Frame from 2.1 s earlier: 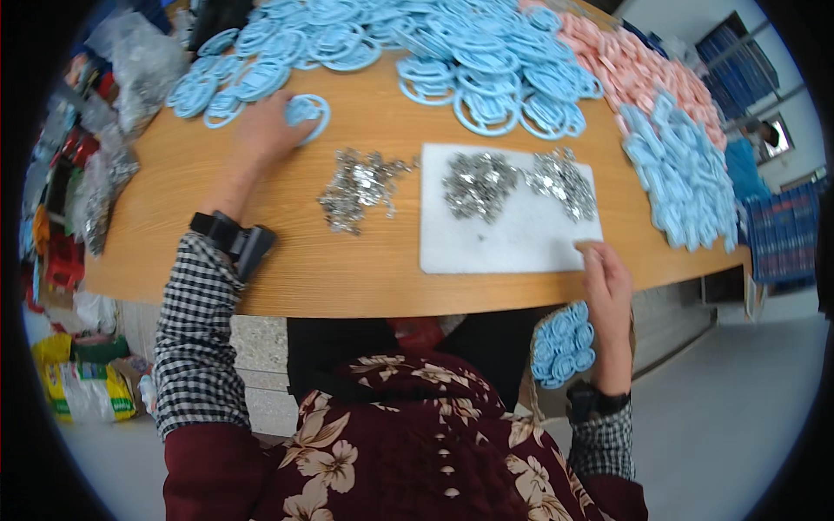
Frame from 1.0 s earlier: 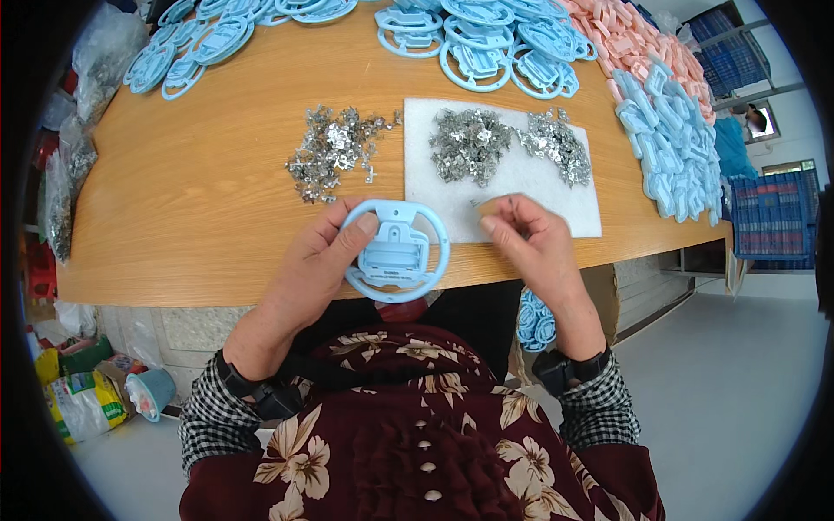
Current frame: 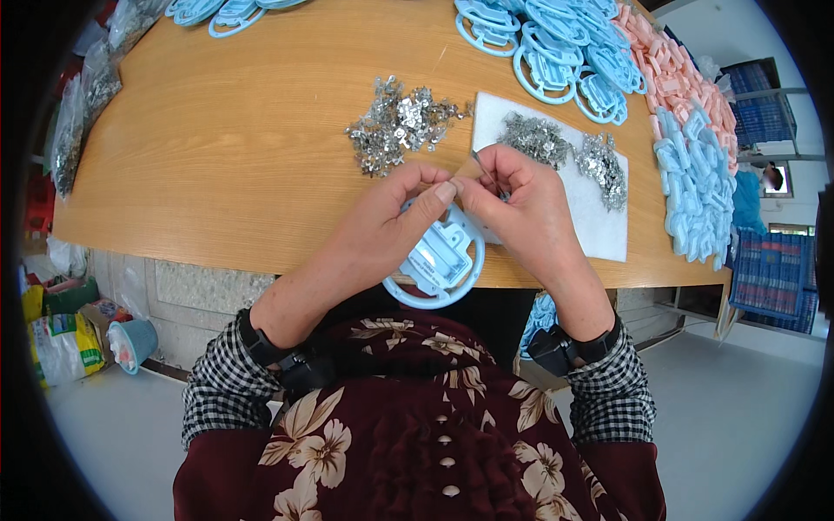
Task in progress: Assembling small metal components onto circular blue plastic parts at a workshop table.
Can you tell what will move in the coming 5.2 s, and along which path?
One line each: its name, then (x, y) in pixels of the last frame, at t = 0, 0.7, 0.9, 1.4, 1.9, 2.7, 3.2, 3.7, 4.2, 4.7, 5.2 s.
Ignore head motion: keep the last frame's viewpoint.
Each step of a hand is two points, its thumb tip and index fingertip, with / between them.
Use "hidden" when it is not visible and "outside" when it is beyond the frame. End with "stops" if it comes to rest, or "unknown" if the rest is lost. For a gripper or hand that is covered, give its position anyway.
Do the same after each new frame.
light blue plastic wheel: (434, 255) (437, 236) (444, 229) (459, 209) (458, 233) stops
small screwdriver: (487, 172) (501, 175) (513, 181) (543, 197) (531, 222) (497, 214) (496, 216) (491, 214) (481, 209) (508, 204) (537, 200)
small metal contact clip: (455, 184) (470, 197) (487, 188) (502, 203) (492, 210) (483, 210) hidden hidden hidden hidden hidden
left hand: (444, 190)/(451, 196) (463, 189)/(456, 193) (451, 168)/(458, 172) (435, 157)/(454, 150) (470, 178)/(476, 180) (470, 204)/(474, 189) (464, 205)/(472, 187) (457, 194)/(465, 178) stops
right hand: (459, 184)/(467, 181) (480, 210)/(483, 208) (504, 205)/(502, 203) (507, 215)/(503, 215) (498, 219)/(500, 209) (502, 220)/(500, 207) (508, 239)/(502, 211) (510, 237)/(500, 210) (516, 238)/(497, 208) (524, 233)/(492, 195) (525, 234)/(489, 196)

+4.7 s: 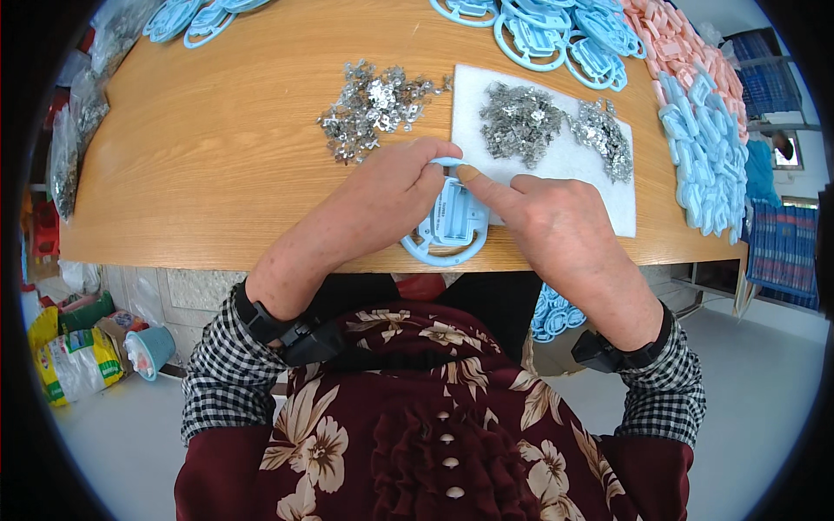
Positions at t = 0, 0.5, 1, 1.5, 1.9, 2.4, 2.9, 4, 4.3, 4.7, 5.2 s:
light blue plastic wheel: (444, 212) (442, 213) (445, 196) (432, 180) (436, 185) (436, 184) (475, 227) (450, 224) (458, 230) (452, 221) (451, 214)
small screwdriver: (494, 181) (524, 173) (557, 166) (528, 169) (482, 173) (472, 191) hidden (556, 187) (539, 191) (529, 167) (518, 188)
small metal contact clip: (522, 182) (522, 182) (522, 182) (522, 182) (522, 182) (522, 182) (522, 182) (517, 191) (502, 186) (496, 189) hidden
left hand: (433, 166)/(450, 156) (434, 169)/(453, 153) (428, 154)/(459, 147) (430, 139)/(479, 153) (448, 151)/(478, 135) (450, 151)/(480, 138) (473, 217)/(487, 164) (478, 179)/(482, 192) (488, 194)/(482, 201) (485, 192)/(477, 198) (452, 164)/(467, 168)
right hand: (515, 211)/(475, 172) (517, 213)/(472, 173) (537, 191)/(527, 179) (516, 178)/(505, 149) (493, 195)/(492, 154) (471, 229)/(478, 186) (513, 236)/(510, 225) (527, 202)/(530, 179) (509, 195)/(516, 171) (510, 197)/(513, 195) (493, 203)/(501, 199)

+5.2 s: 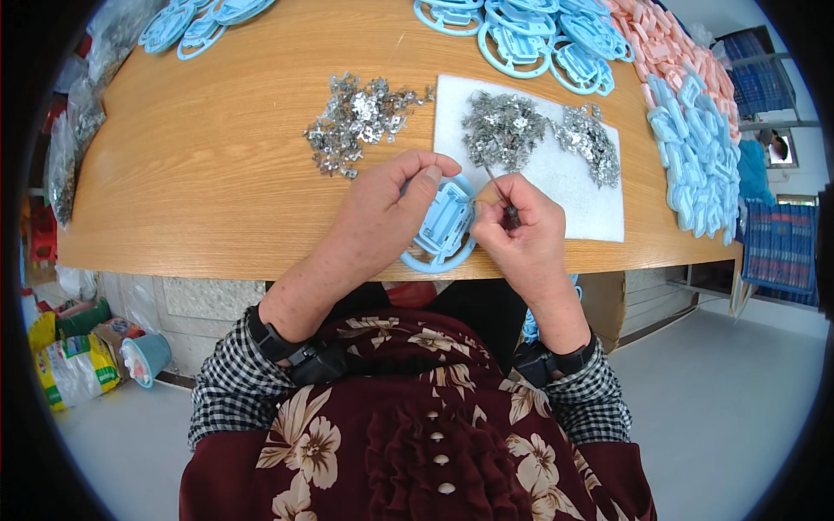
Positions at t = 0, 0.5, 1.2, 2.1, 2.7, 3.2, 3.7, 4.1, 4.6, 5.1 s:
light blue plastic wheel: (435, 223) (439, 224) (448, 228) (450, 262) (422, 239) (439, 224) (423, 225) (432, 227) stops
small screwdriver: (502, 195) (471, 231) (515, 190) (512, 202) (502, 196) (546, 176) (571, 165) (564, 148) (581, 102) (582, 183)
left hand: (435, 173)/(451, 177) (439, 176)/(451, 177) (440, 180)/(461, 165) (441, 238)/(469, 191) (450, 198)/(474, 206) (428, 208)/(443, 163) (410, 186)/(421, 165) (414, 192)/(427, 179) stops
right hand: (477, 211)/(485, 207) (485, 231)/(476, 201) (496, 195)/(476, 193) (484, 205)/(466, 221) (444, 218)/(457, 192) (570, 190)/(569, 180) (562, 175)/(563, 171) (561, 161)/(566, 153) (575, 113)/(581, 107) (575, 184)/(572, 174)

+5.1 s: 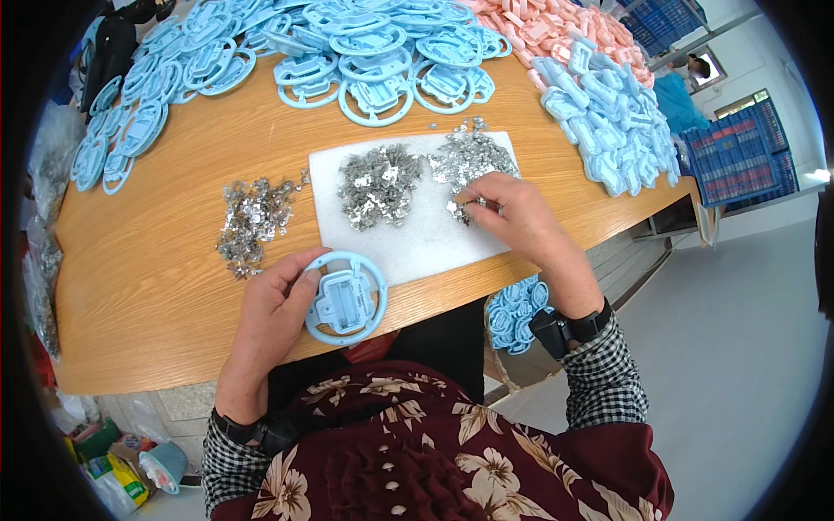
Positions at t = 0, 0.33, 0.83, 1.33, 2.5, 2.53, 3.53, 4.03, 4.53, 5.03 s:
small screwdriver: (480, 201) (511, 187) (489, 227) (473, 222) (458, 217) (457, 220) (353, 296) (367, 267) (360, 266) (371, 260)
left hand: (315, 271)/(328, 255) (316, 271)/(326, 255) (314, 268)/(326, 252) (318, 267)/(328, 251) (324, 270)/(333, 250) (323, 269)/(332, 250) (330, 261)/(340, 246) (331, 260)/(339, 246) (332, 265)/(340, 246) (342, 287)/(350, 253)
right hand: (473, 205)/(468, 196) (494, 191)/(493, 184) (469, 234)/(472, 226) (467, 233)/(468, 226) (446, 235)/(453, 233) (447, 236)/(454, 234) (368, 288)/(361, 276) (404, 281)/(378, 262) (407, 281)/(371, 262) (386, 282)/(371, 272)

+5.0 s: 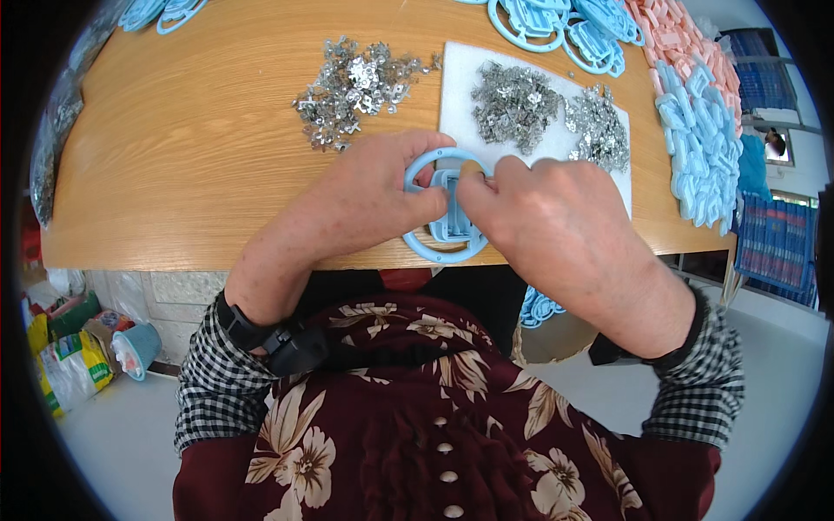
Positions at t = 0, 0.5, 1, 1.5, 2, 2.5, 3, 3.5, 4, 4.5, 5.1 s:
light blue plastic wheel: (450, 206) (463, 200) (440, 202) (439, 206) (429, 223) (437, 219) (442, 235) (579, 282) hidden hidden hidden
small screwdriver: (490, 178) (512, 175) (535, 174) (531, 171) (537, 188) (520, 203) (542, 200) (553, 195) (562, 191) (570, 188) (430, 100)
light blue plastic wheel: hidden hidden hidden hidden hidden hidden hidden outside outside outside (362, 257)
left hand: (441, 197)/(456, 162) (446, 191)/(462, 146) (457, 190)/(486, 187) (468, 209)/(497, 200) (444, 194)/(493, 202) (454, 190)/(490, 202) (450, 197)/(501, 220) (439, 101)/(439, 127) outside outside (368, 187)/(389, 192)
right hand: (505, 207)/(493, 191) (514, 197)/(518, 170) (520, 192)/(519, 165) (478, 192)/(487, 167) (514, 199)/(498, 169) (480, 214)/(483, 196) (518, 210)/(488, 207) (609, 263)/(596, 271) (621, 289)/(613, 283) (561, 197)/(563, 184) (428, 110)/(426, 89)

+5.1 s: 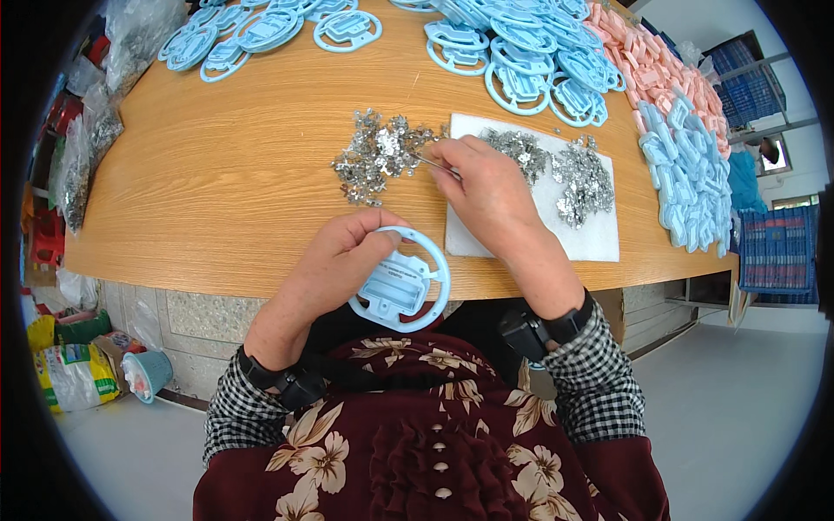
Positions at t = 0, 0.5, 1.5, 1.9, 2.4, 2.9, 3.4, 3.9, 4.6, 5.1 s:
small screwdriver: (440, 165) (445, 185) (479, 191) (529, 188) (519, 232) (513, 233) (482, 238) (496, 238) (474, 237) (474, 234)
light blue plastic wheel: (397, 279) (377, 284) (408, 277) (424, 236) (448, 236) (456, 252) (457, 251) (458, 252) (454, 254) (450, 253)
small metal contact clip: hidden (422, 172) (447, 224) (493, 211) (480, 255) (481, 233) hidden hidden hidden hidden
left hand: (394, 236)/(409, 240) (410, 255)/(419, 258) (436, 224)/(432, 232) (424, 191)/(439, 188) (438, 207)/(444, 180) (458, 232)/(452, 215) (459, 234)/(446, 210) (451, 237)/(447, 210) stops
right hand: (439, 174)/(437, 156) (441, 196)/(442, 186) (456, 226)/(460, 226) (498, 218)/(492, 218) (490, 257)/(494, 256) (489, 240)/(490, 225) (486, 246)/(486, 232) (506, 257)/(496, 227) (506, 263)/(480, 229) (504, 255)/(478, 226)

